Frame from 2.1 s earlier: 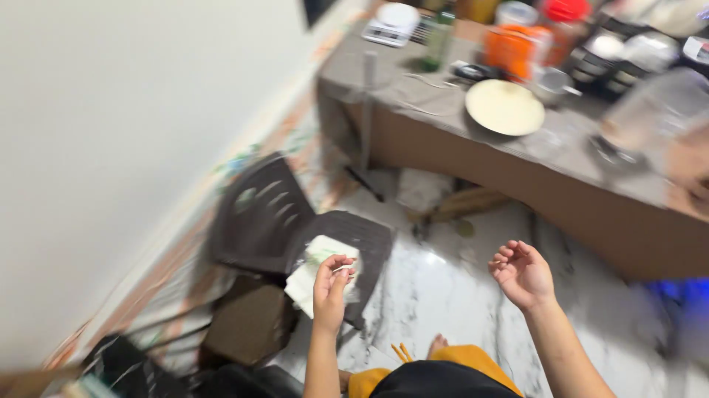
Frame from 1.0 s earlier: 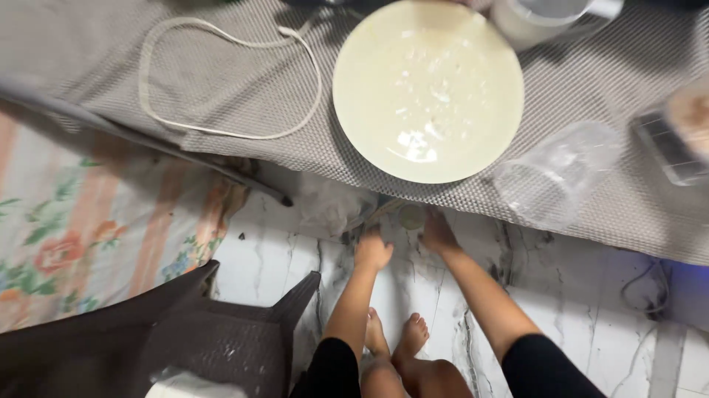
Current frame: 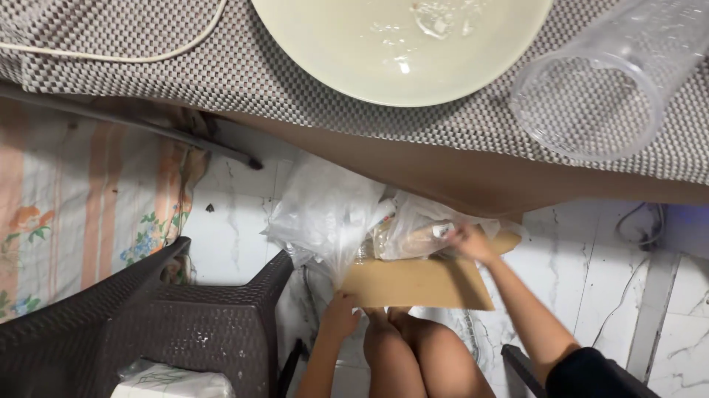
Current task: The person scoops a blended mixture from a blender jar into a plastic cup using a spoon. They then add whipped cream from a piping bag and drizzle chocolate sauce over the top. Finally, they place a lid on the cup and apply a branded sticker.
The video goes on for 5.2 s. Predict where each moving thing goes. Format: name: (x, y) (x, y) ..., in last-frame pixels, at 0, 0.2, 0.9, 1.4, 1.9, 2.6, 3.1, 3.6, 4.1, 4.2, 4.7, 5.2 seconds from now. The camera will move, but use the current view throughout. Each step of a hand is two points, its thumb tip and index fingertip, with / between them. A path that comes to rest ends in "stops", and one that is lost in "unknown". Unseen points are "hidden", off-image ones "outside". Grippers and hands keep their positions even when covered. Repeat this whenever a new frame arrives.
brown cardboard box: (427, 269) (424, 262) (436, 264) (436, 269) (436, 269) (448, 257) (386, 131) stops
large translucent white plastic bag: (323, 212) (323, 212) (323, 212) (309, 205) (359, 231) (381, 238) (380, 245) (369, 154) stops
thin plastic bag with orange contents: (427, 229) (427, 229) (443, 217) (402, 248) (441, 225) (468, 228) (468, 228) hidden hidden hidden hidden hidden
left hand: (359, 312)/(355, 301) (354, 294)/(351, 278) (360, 278)/(353, 249) (334, 241)/(321, 216) (385, 245)/(389, 229) (447, 305)/(421, 270) (368, 366)/(366, 329) outside outside outside outside outside
right hand: (442, 233)/(452, 228) (497, 175)/(516, 161) (452, 225)/(449, 200) (397, 297)/(387, 287) (461, 236)/(462, 225) (476, 290)/(485, 254) outside/(484, 350) outside/(499, 384) outside outside outside outside

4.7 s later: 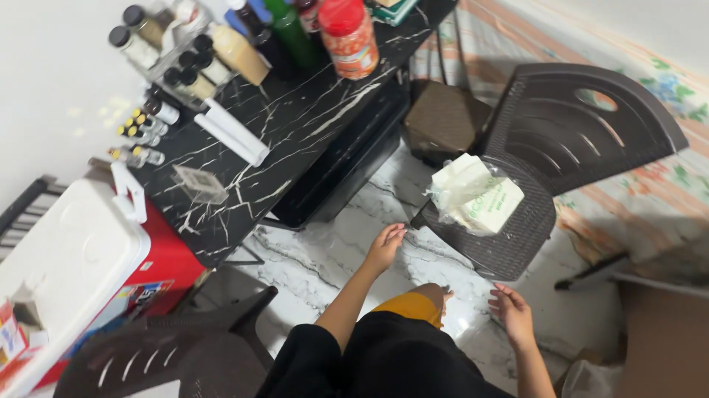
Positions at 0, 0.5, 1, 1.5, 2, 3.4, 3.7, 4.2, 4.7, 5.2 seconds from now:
rolled white sheet of logo stickers: (233, 133) (233, 133) (235, 169) (375, 193) outside outside outside outside outside outside
left hand: (401, 231)/(403, 222) (273, 202)/(275, 199) (274, 197)/(258, 201) (380, 254)/(390, 248) outside outside outside outside outside outside
right hand: (498, 282)/(492, 272) (421, 245)/(415, 239) (356, 253)/(355, 247) (384, 264)/(423, 251) outside outside outside outside outside outside

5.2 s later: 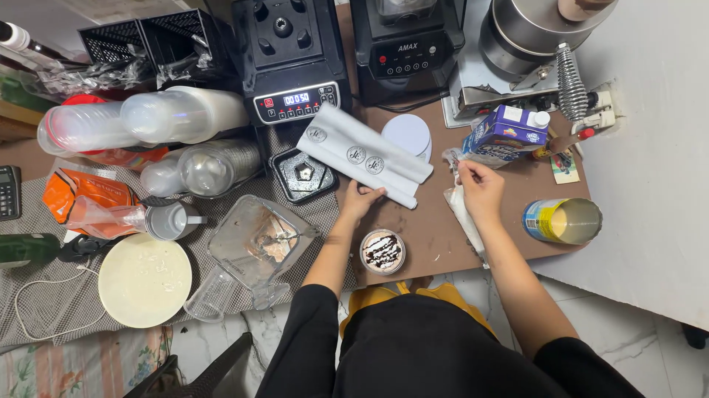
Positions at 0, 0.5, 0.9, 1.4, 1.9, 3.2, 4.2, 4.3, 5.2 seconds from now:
round clear logo sticker: (456, 168) (447, 209) (442, 230) (449, 216) (578, 157) outside stops
left hand: (383, 190)/(371, 177) (385, 283)/(356, 237) (394, 278)/(359, 238) (353, 312)/(327, 293) (598, 171)/(587, 145) outside outside outside outside
right hand: (461, 166)/(458, 165) (459, 214)/(452, 209) (440, 235)/(442, 222) (450, 220)/(454, 206) (615, 161)/(611, 157) outside outside outside outside

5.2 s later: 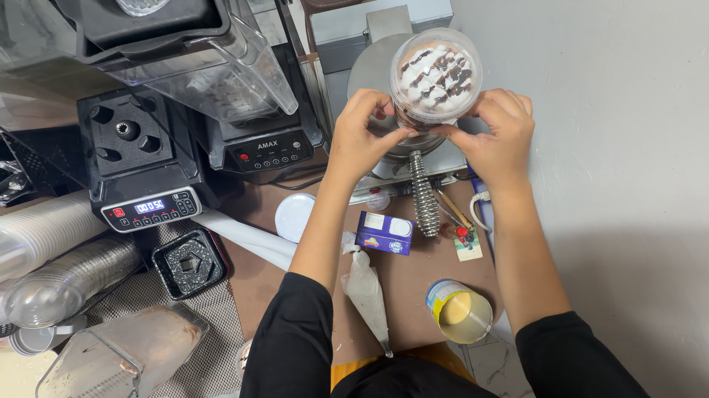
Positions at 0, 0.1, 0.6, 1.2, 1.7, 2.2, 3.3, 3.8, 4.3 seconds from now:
left hand: (414, 134)/(390, 109) (414, 134)/(391, 109) (416, 136)/(389, 91) (408, 131)/(389, 85) (420, 139)/(399, 73) (421, 139)/(398, 73) outside outside (13, 362)/outside
right hand: (433, 128)/(459, 114) (433, 129)/(458, 114) (429, 127)/(482, 97) (429, 126)/(472, 81) (424, 136)/(467, 80) (425, 128)/(469, 75) outside/(120, 393) outside outside

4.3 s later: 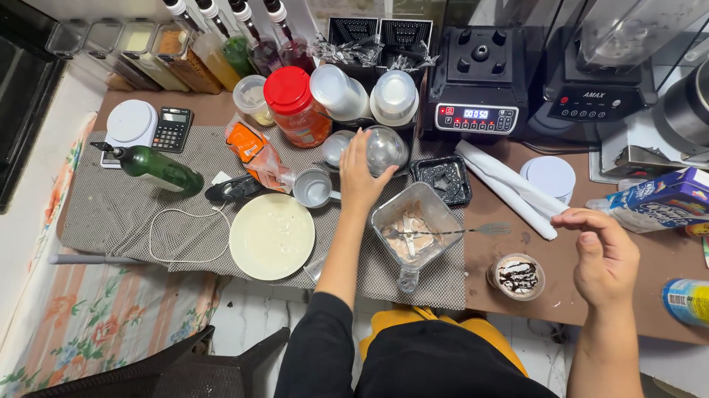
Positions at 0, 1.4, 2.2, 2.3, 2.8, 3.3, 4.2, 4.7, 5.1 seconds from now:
rolled white sheet of logo stickers: (512, 189) (512, 189) (512, 189) (512, 189) (512, 189) (512, 189) (512, 189) (518, 198) (573, 201)
plastic cup of chocolate drink with cream: (516, 276) (516, 276) (516, 276) (516, 276) (533, 278) (534, 277) (543, 280) stops
clear plastic dome lid: (381, 150) (561, 276) (564, 278) (566, 279) (536, 276) (537, 275) (545, 279) stops
left hand: (396, 167)/(366, 129) (554, 304)/(580, 273) (558, 315)/(581, 262) (555, 318)/(561, 253) (512, 329)/(501, 261) (503, 334)/(503, 266) (363, 310)/(357, 314) (511, 296)/(509, 296) (540, 254)/(532, 241)
right hand: (583, 234)/(570, 224) outside/(707, 284) (617, 298)/(626, 269) (591, 308)/(607, 265) (541, 304)/(527, 260) (543, 304)/(534, 257) (593, 258)/(603, 252) (549, 244)/(566, 225) (610, 248)/(618, 238)

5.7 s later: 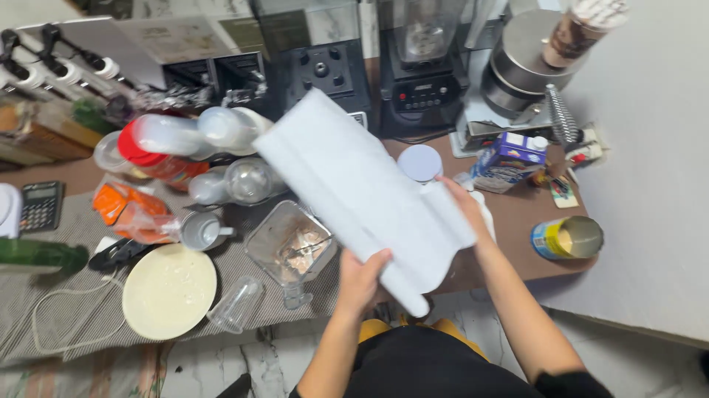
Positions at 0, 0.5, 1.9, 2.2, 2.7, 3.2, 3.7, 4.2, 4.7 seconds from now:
rolled white sheet of logo stickers: (366, 199) (187, 272) (387, 233) (452, 224) (431, 212) (458, 187) (394, 172) stops
plastic cup of chocolate drink with cream: (420, 256) (420, 256) (420, 256) (420, 256) (420, 256) (420, 256) (420, 256) (423, 255) (442, 226)
clear plastic dome lid: (420, 254) (420, 254) (420, 254) (420, 254) (420, 254) (420, 254) (420, 254) (423, 252) (444, 222)
round clear logo sticker: hidden hidden hidden hidden (471, 241) (495, 220) (515, 212) (496, 241) (507, 253)
left hand: (385, 251)/(379, 230) (231, 297)/(215, 285) (407, 277)/(394, 240) (437, 263)/(432, 242) (462, 272)/(460, 244) (471, 249)/(472, 228) (399, 198)/(386, 192) (433, 276)/(415, 235) (444, 258)/(435, 202)
right hand: (439, 201)/(436, 176) (323, 166)/(297, 128) (471, 251)/(494, 212) (539, 241)/(564, 225) (480, 262)/(483, 249) (508, 229)/(511, 228) (531, 226)/(530, 216) (502, 249)/(510, 231) (519, 248)/(516, 246)

